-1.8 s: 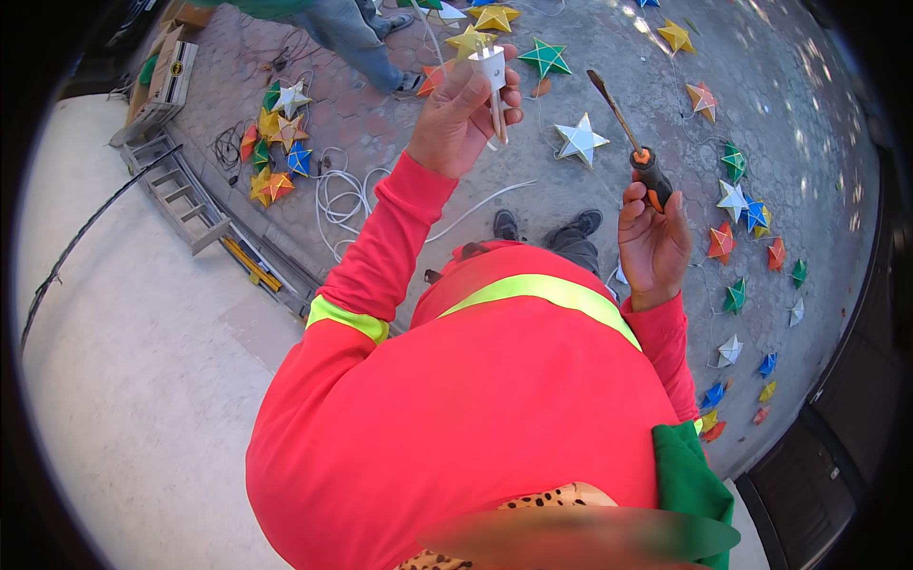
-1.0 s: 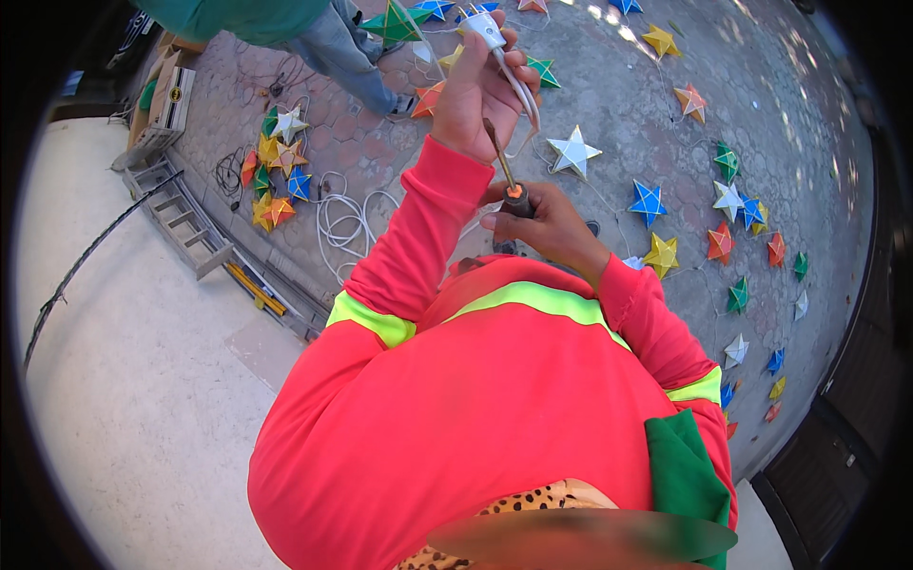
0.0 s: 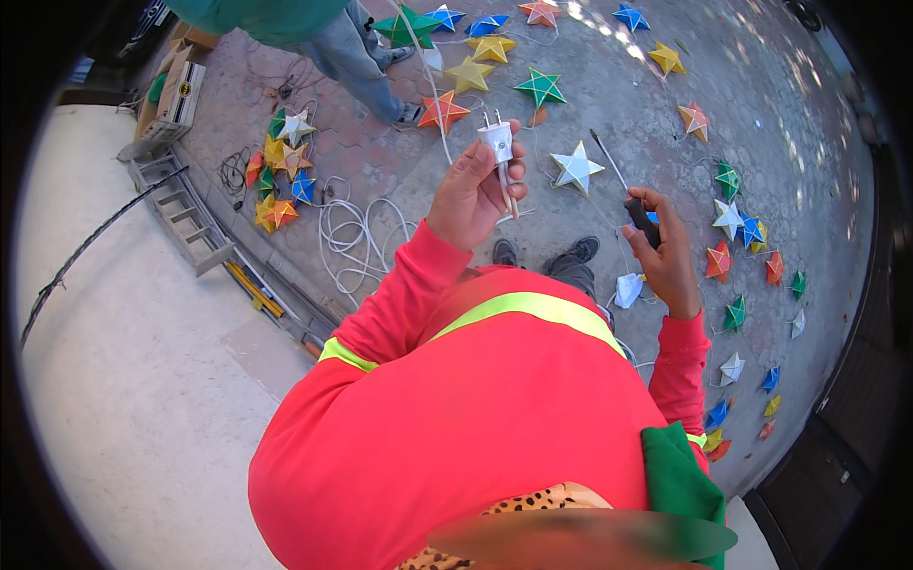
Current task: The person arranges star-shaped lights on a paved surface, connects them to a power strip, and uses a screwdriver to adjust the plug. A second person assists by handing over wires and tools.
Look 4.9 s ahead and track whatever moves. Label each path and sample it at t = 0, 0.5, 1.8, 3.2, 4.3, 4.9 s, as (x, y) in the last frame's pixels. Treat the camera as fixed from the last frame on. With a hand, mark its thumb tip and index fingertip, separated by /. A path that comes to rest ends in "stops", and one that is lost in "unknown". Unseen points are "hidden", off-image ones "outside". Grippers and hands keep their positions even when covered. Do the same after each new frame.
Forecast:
white plug with short cord: (498, 141) (499, 140) (496, 147) (509, 156) (521, 165) (516, 163)
screwdriver with black and orange handle: (628, 192) (576, 219) (583, 227) (592, 224) (605, 211) (616, 195)
left hand: (479, 146)/(511, 127) (486, 151)/(509, 119) (477, 156)/(511, 126) (504, 171)/(520, 141) (511, 176)/(531, 153) (502, 169)/(526, 148)
right hand: (630, 227)/(636, 188) (607, 244)/(588, 215) (612, 241)/(586, 222) (615, 248)/(604, 214) (634, 246)/(638, 221) (643, 232)/(643, 201)

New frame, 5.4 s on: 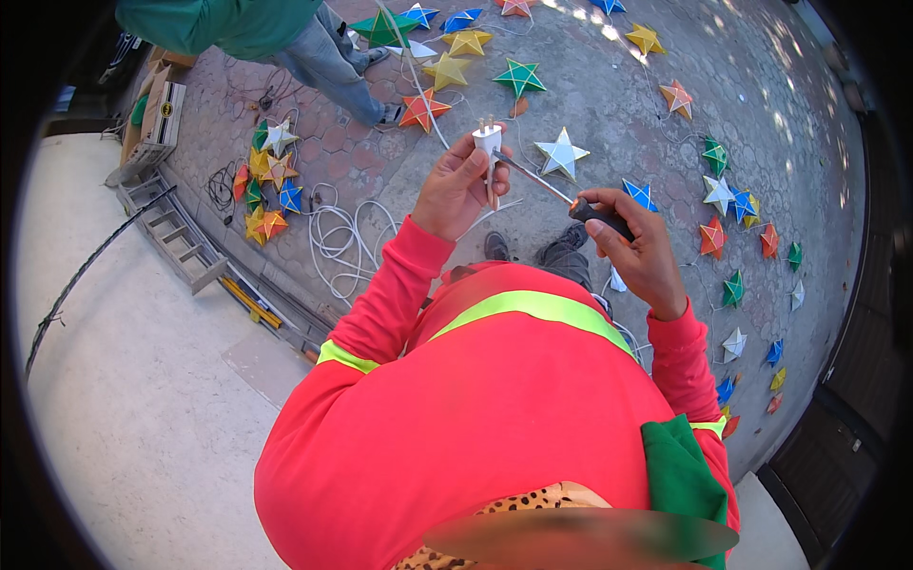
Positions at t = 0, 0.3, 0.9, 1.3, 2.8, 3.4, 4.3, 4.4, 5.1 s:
white plug with short cord: (488, 141) (489, 142) (491, 143) (491, 143) (405, 127) (488, 174) (472, 143) stops
screwdriver with black and orange handle: (571, 201) (572, 198) (578, 186) (580, 188) (603, 249) (575, 154) (499, 167) (493, 166) (489, 159)
right hand: (595, 229)/(588, 205) (595, 223)/(590, 200) (606, 215)/(602, 179) (612, 218)/(603, 180) (606, 270)/(610, 261) (564, 162)/(571, 161) (502, 173)/(500, 167) (498, 173)/(496, 167) (494, 166)/(492, 159)

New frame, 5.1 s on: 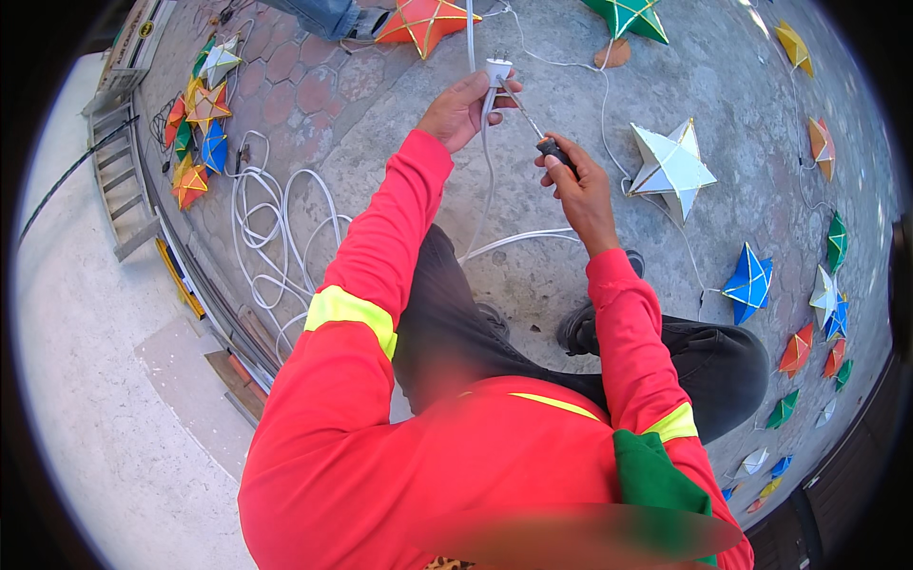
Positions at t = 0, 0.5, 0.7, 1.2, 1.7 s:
white plug with short cord: (498, 73) (494, 69) (494, 69) (521, 86) (522, 88)
screwdriver with black and orange handle: (542, 138) (538, 137) (548, 130) (536, 91) (542, 95)
left hand: (481, 73)/(508, 72) (480, 74)/(503, 69) (482, 75)/(501, 68) (510, 92)/(523, 84) (510, 94)/(521, 85)
right hand: (552, 160)/(549, 139) (552, 155)/(540, 140) (558, 152)/(545, 138) (526, 113)/(528, 95) (528, 118)/(533, 102)

